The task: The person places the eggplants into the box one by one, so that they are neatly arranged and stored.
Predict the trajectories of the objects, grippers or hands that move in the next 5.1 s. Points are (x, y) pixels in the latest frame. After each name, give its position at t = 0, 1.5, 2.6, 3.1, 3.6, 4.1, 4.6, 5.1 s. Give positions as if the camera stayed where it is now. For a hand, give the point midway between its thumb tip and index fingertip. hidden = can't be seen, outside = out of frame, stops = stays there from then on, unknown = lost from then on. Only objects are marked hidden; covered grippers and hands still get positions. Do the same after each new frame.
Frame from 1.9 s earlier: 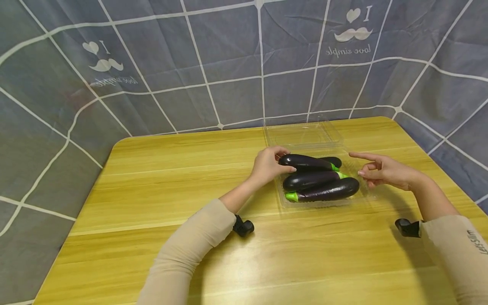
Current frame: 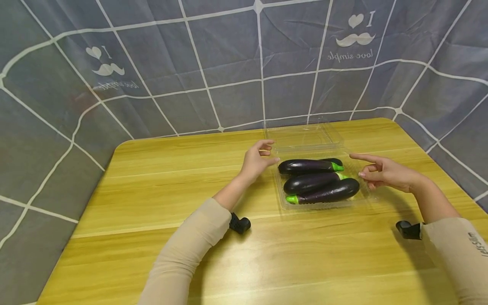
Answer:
clear plastic box with hinged lid: (313, 159) (313, 159) (315, 154) (315, 153) (313, 149) (315, 148) (319, 153) (325, 158)

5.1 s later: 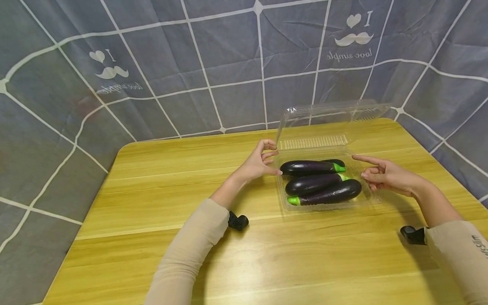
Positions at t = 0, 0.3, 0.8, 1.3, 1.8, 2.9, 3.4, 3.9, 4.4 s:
clear plastic box with hinged lid: (323, 156) (324, 158) (325, 167) (326, 172) (326, 174) stops
left hand: (276, 158) (276, 159) (276, 162) (275, 166) (274, 169) (275, 180) (278, 177) (273, 175) (278, 185)
right hand: (355, 165) (355, 166) (356, 167) (358, 173) (355, 166) (368, 166) (372, 175) stops

